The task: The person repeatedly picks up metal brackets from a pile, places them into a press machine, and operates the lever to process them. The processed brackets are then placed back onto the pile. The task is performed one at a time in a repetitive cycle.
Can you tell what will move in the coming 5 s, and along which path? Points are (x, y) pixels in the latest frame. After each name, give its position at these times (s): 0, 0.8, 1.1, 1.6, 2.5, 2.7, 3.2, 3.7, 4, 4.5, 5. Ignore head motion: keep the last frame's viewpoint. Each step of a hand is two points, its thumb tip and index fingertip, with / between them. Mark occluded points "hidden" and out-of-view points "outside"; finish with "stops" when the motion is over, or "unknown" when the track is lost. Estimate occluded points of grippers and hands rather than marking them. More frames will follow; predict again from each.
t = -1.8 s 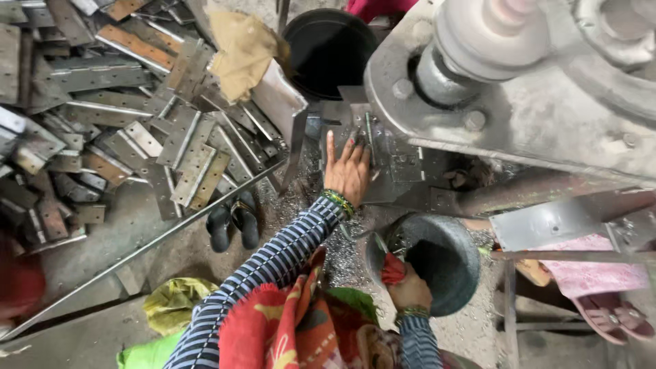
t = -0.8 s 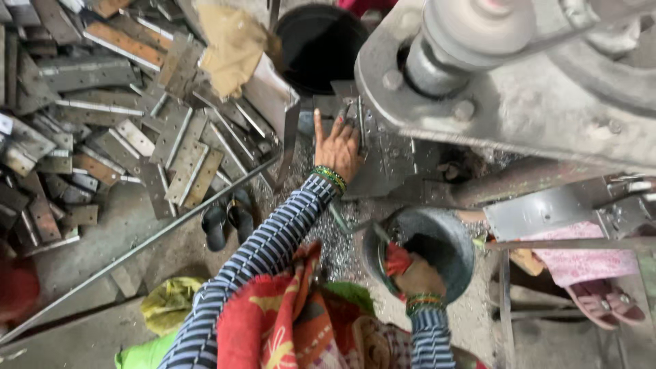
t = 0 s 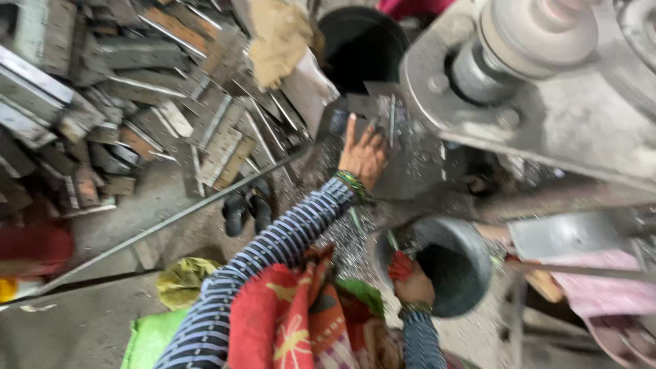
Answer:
brass-tinted hinge bracket: (226, 159) (226, 159) (228, 146) (322, 160) (391, 179) (392, 179) (392, 173) (392, 171) (392, 168) (390, 156) (394, 142)
left hand: (385, 160)/(385, 145) (270, 173)/(271, 159) (238, 171)/(210, 140) (314, 183)/(304, 164) (395, 219)/(381, 174) (389, 219)/(380, 173) (390, 206)/(382, 164) (386, 208)/(382, 167) (388, 204)/(384, 164) (391, 189)/(381, 155) (395, 180)/(387, 145)

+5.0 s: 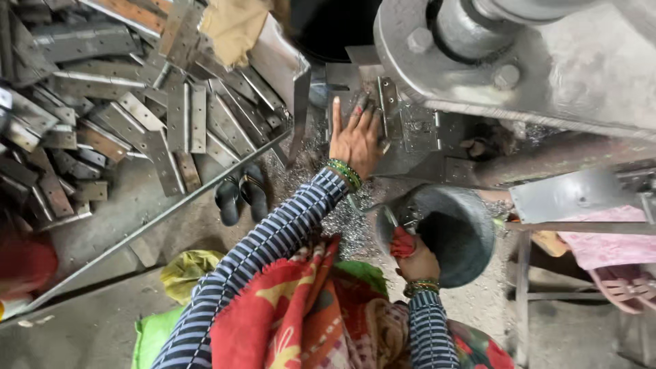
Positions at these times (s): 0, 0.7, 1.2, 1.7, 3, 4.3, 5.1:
press lever with red cloth grip: (402, 243) (404, 241) (412, 237) (416, 232) (402, 241) (413, 238) (402, 239)
brass-tinted hinge bracket: (383, 109) (380, 88) (382, 86) (391, 180) (381, 136) (382, 113) (377, 87)
left hand: (388, 149)/(377, 112) (377, 121)/(375, 83) (378, 117)/(378, 76) (374, 180)/(389, 173) (385, 174)/(374, 136) (388, 148)/(375, 116) (376, 126)/(374, 96)
right hand: (394, 240)/(405, 232) (400, 248)/(412, 238) (406, 245)/(414, 234) (409, 245)/(425, 233) (399, 243)/(411, 233) (409, 244)/(421, 235) (395, 246)/(410, 236)

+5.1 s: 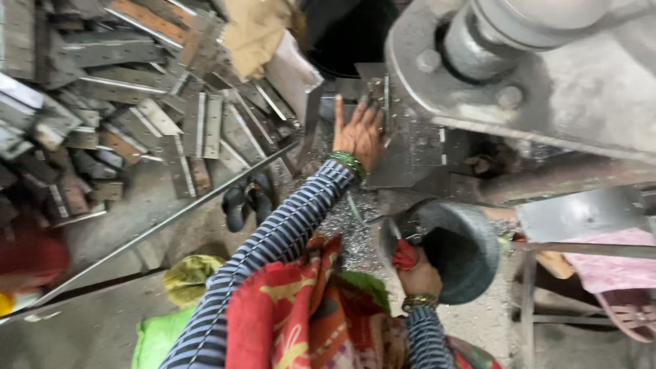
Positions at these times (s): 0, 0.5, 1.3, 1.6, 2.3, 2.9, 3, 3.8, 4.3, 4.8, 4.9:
brass-tinted hinge bracket: (385, 105) (383, 55) hidden hidden hidden hidden hidden hidden hidden hidden hidden
grey steel hinge bracket: (202, 125) (202, 125) (203, 123) (219, 139) (388, 158) (387, 151) (388, 153) (390, 153) (387, 140) (388, 129) (389, 123)
left hand: (383, 142)/(382, 113) (393, 151)/(391, 119) (206, 136)/(188, 124) (223, 152)/(208, 145) (380, 188)/(377, 150) (390, 187)/(383, 147) (385, 188)/(383, 149) (383, 192)/(382, 152) (386, 176)/(380, 139) (394, 161)/(383, 126) (393, 157)/(383, 121)
right hand: (397, 261)/(413, 252) (408, 258)/(422, 249) (406, 264)/(420, 249) (402, 260)/(416, 248) (399, 258)/(417, 248) (399, 259)/(413, 248) (406, 260)/(419, 248) (403, 259)/(419, 249) (411, 263)/(425, 250) stops

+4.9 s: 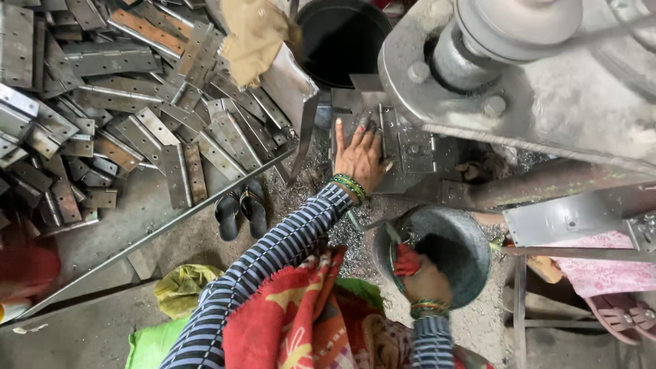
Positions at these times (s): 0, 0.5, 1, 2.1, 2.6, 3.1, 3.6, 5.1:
grey steel hinge bracket: (380, 133) (379, 121) (377, 118) (391, 167) (381, 160) (380, 148) (379, 146) (380, 112)
left hand: (385, 166)/(375, 131) (381, 157)/(373, 120) (388, 152)/(376, 112) (397, 217)/(399, 183) (384, 191)/(374, 154) (389, 183)/(373, 147) (371, 181)/(371, 153) (371, 142)/(376, 122)

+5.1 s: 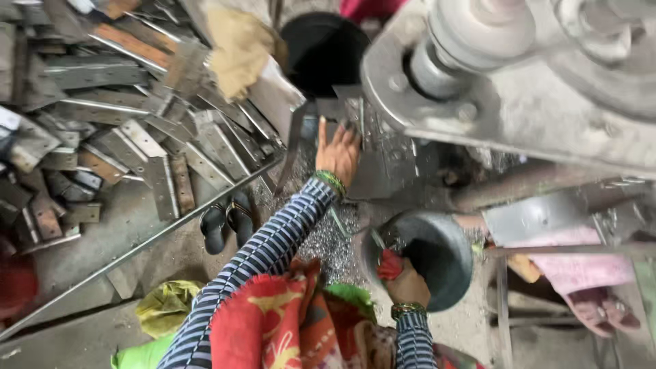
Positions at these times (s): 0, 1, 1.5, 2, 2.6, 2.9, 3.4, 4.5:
grey and rusty hinge bracket: (170, 187) (170, 187) (170, 187) (170, 187) (170, 187) (164, 181) (294, 180) (364, 170)
left hand: (354, 151)/(358, 132) (351, 166)/(352, 152) (348, 165)/(352, 149) (348, 174)/(356, 159) (255, 184)/(258, 172) (164, 194)/(140, 177) (283, 201)/(278, 183) (362, 202)/(357, 167)

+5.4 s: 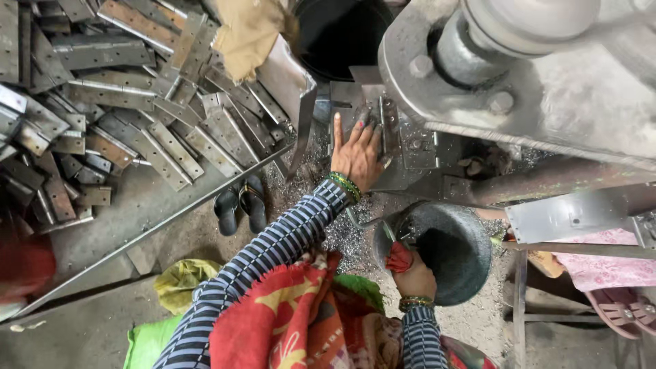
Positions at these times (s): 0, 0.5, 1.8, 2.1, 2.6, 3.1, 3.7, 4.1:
grey and rusty hinge bracket: (384, 126) (378, 110) (381, 155) (382, 163) (383, 157) (380, 141) (382, 126) (379, 109)
left hand: (386, 165)/(376, 127) (381, 147)/(372, 108) (399, 211)/(398, 180) (388, 197)/(377, 155) (387, 192)/(375, 153) (380, 175)/(373, 141) (384, 157)/(378, 124) (379, 140)/(374, 110)

